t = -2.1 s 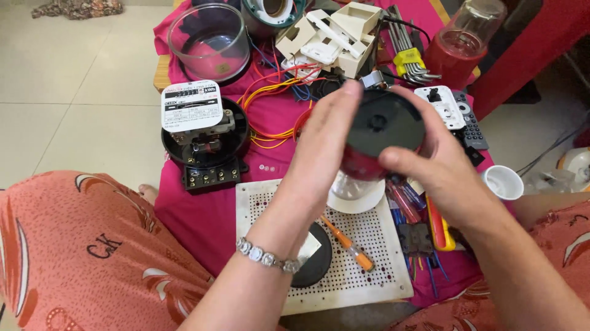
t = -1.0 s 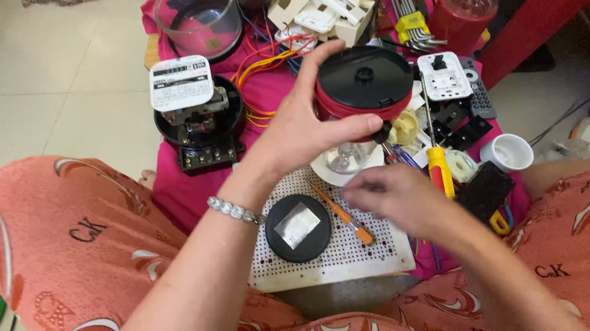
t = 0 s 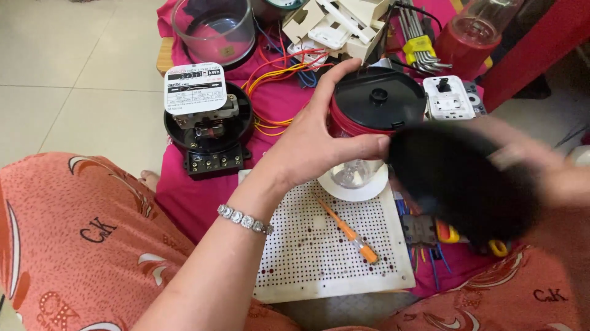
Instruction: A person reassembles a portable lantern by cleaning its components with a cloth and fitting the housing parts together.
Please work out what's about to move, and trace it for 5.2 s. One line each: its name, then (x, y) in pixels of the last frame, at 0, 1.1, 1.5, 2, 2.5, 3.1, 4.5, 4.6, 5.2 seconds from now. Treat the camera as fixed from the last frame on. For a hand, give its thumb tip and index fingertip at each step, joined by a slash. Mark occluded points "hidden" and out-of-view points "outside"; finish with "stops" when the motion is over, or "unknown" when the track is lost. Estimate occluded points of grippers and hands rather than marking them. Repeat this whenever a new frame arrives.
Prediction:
red lantern with clear chamber: (371, 131) (365, 142) (367, 142) (364, 143) (363, 141) (365, 142) (364, 143) (363, 142) (368, 144)
round black base cover with silver label: (463, 182) (383, 94) (385, 93) (383, 93) (377, 97) (384, 96) (381, 98) (379, 98) (387, 96)
left hand: (380, 147)/(358, 63) (381, 158)/(353, 76) (386, 158)/(353, 79) (387, 156)/(348, 77) (385, 153)/(351, 77) (391, 155)/(354, 67) (393, 160)/(351, 77) (393, 165)/(350, 76) (404, 157)/(346, 76)
right hand: (492, 176)/(409, 154) (358, 136)/(389, 57) (370, 142)/(403, 50) (376, 135)/(399, 45) (396, 88)/(399, 55) (372, 131)/(395, 62) (385, 148)/(382, 51) (382, 147)/(370, 59) (386, 144)/(383, 53)

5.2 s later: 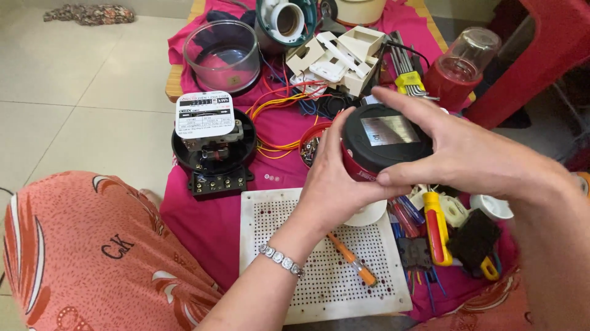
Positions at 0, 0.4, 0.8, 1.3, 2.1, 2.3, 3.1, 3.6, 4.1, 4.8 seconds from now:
red lantern with clear chamber: (367, 175) (366, 176) (366, 180) (366, 175) (362, 178) (364, 186) (368, 192) (363, 184) stops
round black base cover with silver label: (386, 136) (378, 130) (379, 140) (383, 139) (381, 143) (374, 140) (376, 144) (372, 139) (372, 137) (351, 120)
left hand: (401, 189)/(347, 111) (399, 184)/(344, 113) (395, 197)/(356, 122) (396, 192)/(362, 117) (400, 199)/(369, 126) (390, 198)/(359, 125) (389, 196)/(360, 127) (388, 195)/(348, 117) (390, 183)/(353, 126) (375, 159)/(350, 121)
right hand: (385, 177)/(381, 93) (355, 164)/(392, 80) (352, 165)/(373, 105) (369, 179)/(368, 106) (360, 180)/(363, 103) (348, 166)/(373, 99) (351, 168)/(387, 109) (348, 180)/(379, 84) (342, 156)/(396, 102) (441, 161)/(447, 88)

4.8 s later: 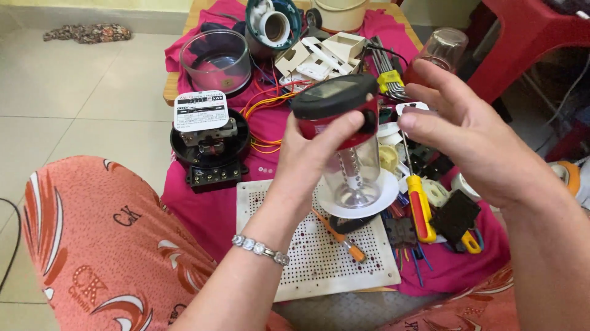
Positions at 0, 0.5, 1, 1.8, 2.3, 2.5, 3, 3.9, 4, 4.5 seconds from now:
red lantern with clear chamber: (348, 147) (364, 166) (337, 125) (375, 116) (373, 109) (368, 110) (351, 111) (331, 107) (336, 106) (341, 110)
round black base cover with silver label: (334, 95) (336, 95) (412, 148) (429, 165) (403, 169) (398, 175) (379, 169) (379, 162) (383, 169) (384, 176)
left hand: (353, 122)/(336, 100) (336, 119)/(344, 102) (374, 178)/(430, 107) (382, 118)/(370, 107) (391, 118)/(361, 88) (376, 123)/(362, 100) (354, 124)/(351, 104) (328, 128)/(335, 102) (325, 127)/(338, 106) (340, 132)/(346, 108)
right hand: (411, 123)/(417, 65) (418, 124)/(403, 95) (447, 146)/(391, 128) (440, 180)/(422, 132) (376, 191)/(414, 137) (372, 198)/(411, 140) (346, 202)/(412, 134) (345, 195)/(418, 123) (354, 201)/(410, 122) (342, 199)/(419, 133)

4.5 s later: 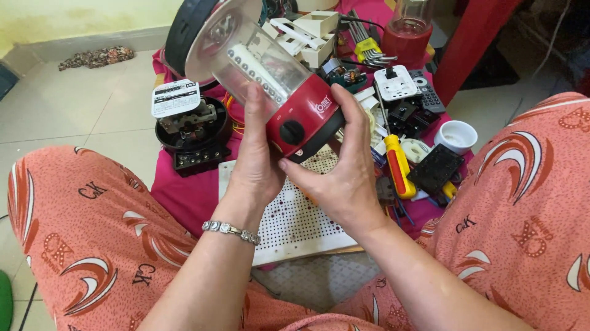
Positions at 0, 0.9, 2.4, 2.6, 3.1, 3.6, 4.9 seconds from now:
red lantern with clear chamber: (263, 78) (250, 84) (346, 76) (348, 78) (333, 97) (325, 94) (342, 78)
round black base cover with silver label: (318, 137) (312, 129) (343, 149) (346, 152) (339, 164) (331, 168) (342, 143)
left hand: (250, 94)/(282, 80) (230, 97)/(264, 81) (322, 123)/(306, 71) (328, 134)/(306, 71) (345, 151)/(307, 79) (345, 140)/(289, 80) (307, 126)/(304, 102)
right hand: (286, 166)/(339, 89) (283, 170)/(356, 76) (380, 106)/(321, 105) (382, 106)/(325, 106) (380, 107)/(321, 109) (370, 112)/(311, 123) (382, 114)/(315, 122)

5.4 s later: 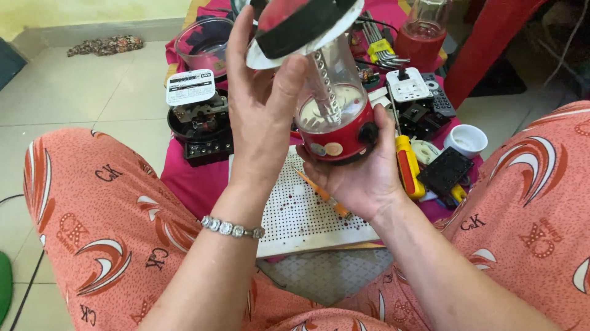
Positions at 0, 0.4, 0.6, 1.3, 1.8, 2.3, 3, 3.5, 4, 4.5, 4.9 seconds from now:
red lantern with clear chamber: (324, 83) (320, 96) (305, 110) (267, 129) (277, 140) (280, 141) (251, 133) (246, 102) stops
round black base cover with silver label: (343, 158) (346, 165) (339, 172) hidden hidden hidden hidden hidden hidden hidden hidden
dark green round housing: (255, 15) (255, 15) (255, 15) (255, 15) (255, 15) (255, 15) (255, 15) (255, 15) outside outside outside
white cup with brown inside: (257, 10) (257, 10) (257, 10) (257, 10) (257, 10) (257, 10) (257, 10) (257, 10) (257, 10) outside outside
left hand: (302, 71)/(249, 14) (254, 40)/(274, 36) (192, 44)/(248, 55) (190, 68)/(215, 68) (230, 77)/(252, 84) (246, 76)/(263, 84) (189, 69)/(214, 78) (244, 70)/(243, 75) (247, 24)/(245, 29) (227, 7)/outside (232, 10)/outside
right hand: (380, 108)/(318, 113) (377, 116)/(329, 116) (363, 124)/(318, 128) (312, 144)/(300, 160) (324, 155)/(319, 150) (320, 156)/(321, 151) (333, 153)/(337, 146) (330, 136)/(330, 133) (299, 55)/(300, 55) (287, 44)/(280, 46) (281, 0)/outside

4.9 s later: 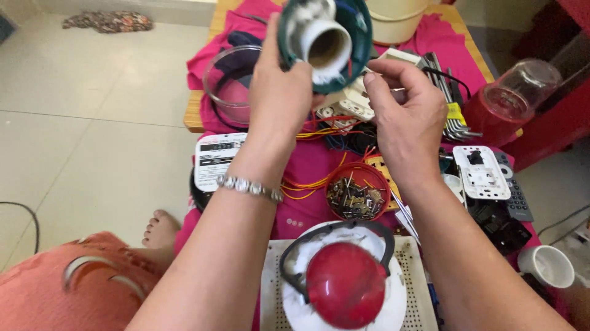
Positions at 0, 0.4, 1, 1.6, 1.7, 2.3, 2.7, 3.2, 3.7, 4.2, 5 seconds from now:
dark green round housing: (324, 41) (346, 94) (350, 127) (365, 123) (366, 124) (353, 120) (338, 125) (334, 123) (337, 121) (352, 115) (332, 127)
white cup with brown inside: (326, 47) (346, 110) (409, 110) (535, 212) (527, 219) (536, 220) (547, 222) stops
white cleaning cloth: (306, 18) (337, 77) (342, 128) (359, 124) (360, 124) (346, 121) (330, 124) (328, 122) (333, 123) (341, 113) (347, 103)
left hand: (300, 72)/(275, 12) (334, 109)/(327, 67) (328, 132)/(329, 115) (338, 128)/(346, 116) (339, 126)/(345, 116) (324, 128)/(333, 109) (314, 133)/(309, 101) (312, 132)/(311, 99) (315, 133)/(314, 97) (342, 138)/(340, 100) (301, 132)/(319, 104)
right hand: (372, 79)/(368, 67) (359, 105)/(364, 96) (431, 103)/(431, 103) (557, 209)/(567, 215) (553, 217)/(557, 224) (462, 122)/(456, 111) (364, 137)/(355, 128) (344, 136)/(338, 130) (346, 118)/(345, 104) (343, 138)/(345, 136) (385, 92)/(379, 77)

